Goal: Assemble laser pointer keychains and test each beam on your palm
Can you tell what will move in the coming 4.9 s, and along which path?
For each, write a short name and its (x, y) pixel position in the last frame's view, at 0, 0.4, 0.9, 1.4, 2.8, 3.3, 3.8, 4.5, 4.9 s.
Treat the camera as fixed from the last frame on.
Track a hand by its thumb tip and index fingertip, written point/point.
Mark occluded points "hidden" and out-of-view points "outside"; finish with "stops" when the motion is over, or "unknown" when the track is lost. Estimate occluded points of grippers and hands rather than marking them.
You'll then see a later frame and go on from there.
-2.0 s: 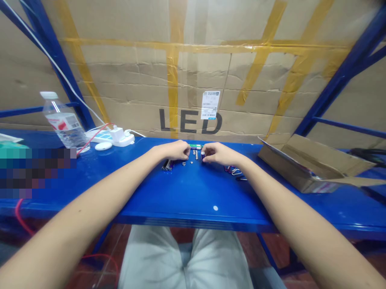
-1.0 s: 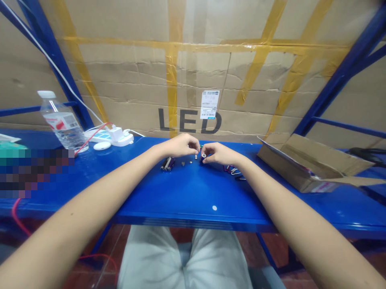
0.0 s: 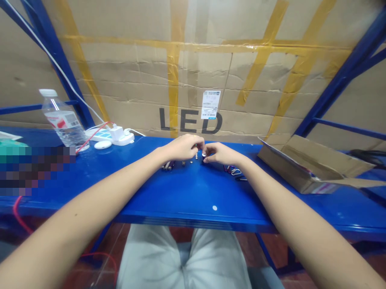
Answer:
purple laser pointer: (203, 157) (203, 157) (203, 156) (203, 157) (201, 140) (202, 141) (203, 145) (203, 147) (204, 148)
small metal end cap: (183, 163) (183, 163) (183, 163) (183, 163) (205, 139) (204, 140) (206, 145) (206, 148) (207, 148)
silver button battery: (191, 161) (195, 157) (201, 151) hidden hidden hidden hidden hidden hidden
left hand: (194, 148)/(203, 152) (189, 162)/(193, 164) (199, 151)/(201, 152) (201, 153)/(204, 152) (202, 142)/(204, 137) (202, 142)/(200, 148) (203, 141)/(199, 150) (206, 147)/(204, 148) (204, 146)/(206, 147)
right hand: (205, 161)/(204, 157) (205, 162)/(204, 156) (205, 161)/(205, 157) (202, 160)/(202, 155) (205, 140)/(205, 141) (204, 141)/(207, 141) (206, 146)/(209, 155) (204, 148)/(212, 155) (204, 149)/(213, 155)

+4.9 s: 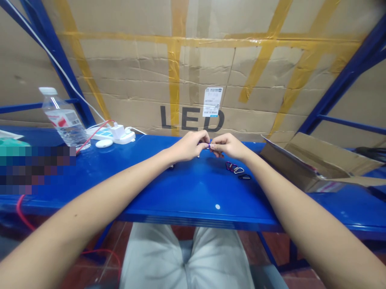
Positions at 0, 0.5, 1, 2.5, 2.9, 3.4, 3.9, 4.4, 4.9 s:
purple laser pointer: (206, 146) (207, 146) (209, 147) (211, 146) (211, 146) (206, 141) (204, 144) (211, 162) (210, 161)
purple carabiner keychain: hidden hidden hidden hidden (229, 166) (229, 166) (216, 162) (215, 164) (213, 165)
small metal end cap: (209, 146) (210, 147) (212, 147) hidden hidden (210, 141) (208, 144) (215, 162) (213, 161)
left hand: (207, 144)/(208, 145) (207, 143)/(204, 151) (209, 145)/(210, 149) (210, 146)/(211, 152) (211, 147)/(213, 150) (209, 141)/(209, 144) (205, 145)/(206, 146) (212, 166)/(212, 168) (210, 165)/(214, 168)
right hand: (207, 147)/(215, 154) (208, 148)/(216, 155) (211, 149)/(215, 153) (212, 148)/(218, 152) (214, 149)/(218, 152) (222, 155)/(225, 155) (217, 162)/(216, 162) (217, 159)/(216, 161) (220, 158)/(216, 161)

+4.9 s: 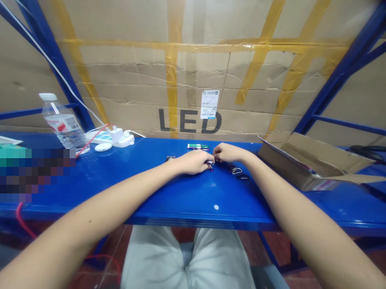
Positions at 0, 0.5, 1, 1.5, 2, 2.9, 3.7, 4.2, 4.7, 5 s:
purple laser pointer: (208, 162) (206, 161) (201, 151) (199, 146) (201, 144) (202, 143) (201, 138) (203, 141) stops
purple carabiner keychain: (212, 166) (211, 166) (209, 159) (209, 149) (209, 147) hidden (213, 144) (215, 151) hidden hidden
small metal end cap: (212, 162) (209, 162) (205, 152) (204, 147) hidden hidden (209, 142) hidden hidden hidden
left hand: (208, 166)/(212, 169) (206, 165)/(206, 167) (205, 156)/(203, 157) (205, 149)/(201, 150) (206, 145)/(201, 142) (203, 144)/(204, 148) (195, 138)/(196, 135) (201, 141)/(201, 141) (180, 114)/(197, 123) (182, 115)/(197, 125)
right hand: (218, 159)/(215, 162) (218, 159)/(214, 161) (207, 157)/(208, 160) (207, 147)/(209, 149) (208, 146)/(210, 146) (210, 148)/(207, 149) (213, 142)/(211, 140) (206, 143)/(209, 148) (206, 143)/(205, 148) (206, 143)/(203, 147)

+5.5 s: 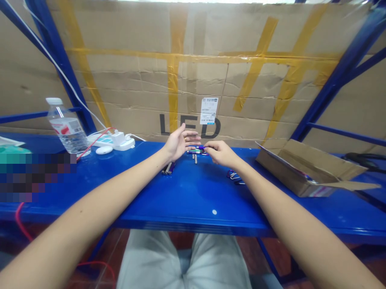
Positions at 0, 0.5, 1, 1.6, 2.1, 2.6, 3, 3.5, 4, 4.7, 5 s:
purple laser pointer: (201, 148) (202, 147) (201, 148) (203, 147) (203, 147) (203, 147) (201, 145) (198, 141) (196, 146) stops
left hand: (185, 122)/(198, 133) (185, 123)/(198, 133) (184, 122)/(199, 134) (184, 121)/(199, 135) (184, 122)/(199, 135) (191, 125)/(201, 137) (199, 146)/(199, 144) (193, 140)/(194, 140) (192, 144)/(194, 145) (192, 144)/(197, 147) (193, 145)/(197, 146)
right hand: (204, 148)/(204, 153) (204, 148)/(206, 154) (205, 149)/(206, 155) (207, 148)/(206, 152) (207, 148)/(205, 152) (205, 149)/(206, 152) (208, 152)/(207, 145) (205, 143)/(202, 141) (205, 145)/(201, 146) (208, 149)/(198, 148) (209, 149)/(199, 145)

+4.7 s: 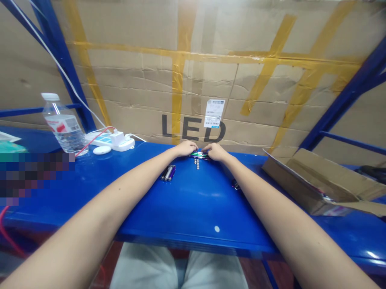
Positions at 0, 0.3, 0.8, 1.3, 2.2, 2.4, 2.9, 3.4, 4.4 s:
left hand: (195, 148)/(200, 151) (195, 149)/(200, 150) (194, 147)/(197, 148) (174, 161)/(178, 162) (181, 169)/(186, 168) (192, 167)/(195, 168) (194, 163)/(199, 164) (186, 161)/(191, 162) (198, 155)/(199, 155)
right hand: (211, 154)/(200, 152) (212, 154)/(201, 149) (217, 147)/(207, 145) (197, 171)/(188, 170) (196, 180)/(195, 181) (217, 162)/(215, 159) (216, 163)/(214, 161) (211, 167)/(207, 163) (205, 165)/(202, 163)

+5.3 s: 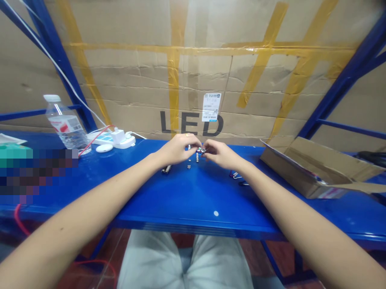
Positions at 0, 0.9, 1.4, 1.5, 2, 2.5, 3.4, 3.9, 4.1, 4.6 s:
blue laser pointer: (204, 152) (202, 157) (202, 158) (202, 157) (203, 158) (202, 158) (201, 156) (194, 149) (189, 143) (200, 145)
small metal end cap: (189, 167) (189, 167) (189, 167) (189, 167) (189, 167) (189, 167) (189, 167) (189, 167) (193, 161) (204, 144)
left hand: (197, 147)/(202, 149) (185, 156)/(189, 157) (190, 153)/(191, 154) (195, 151)/(197, 152) (201, 154)/(203, 156) (188, 159)/(193, 163) (199, 153)/(202, 155) (195, 141)/(195, 142) (189, 135)/(192, 136) (200, 148)/(199, 148)
right hand: (204, 155)/(203, 152) (203, 160)/(202, 157) (203, 161)/(202, 157) (203, 160)/(203, 157) (202, 160)/(202, 157) (202, 163)/(202, 157) (198, 160)/(202, 157) (194, 159)/(196, 155) (189, 167)/(187, 168) (205, 143)/(206, 144)

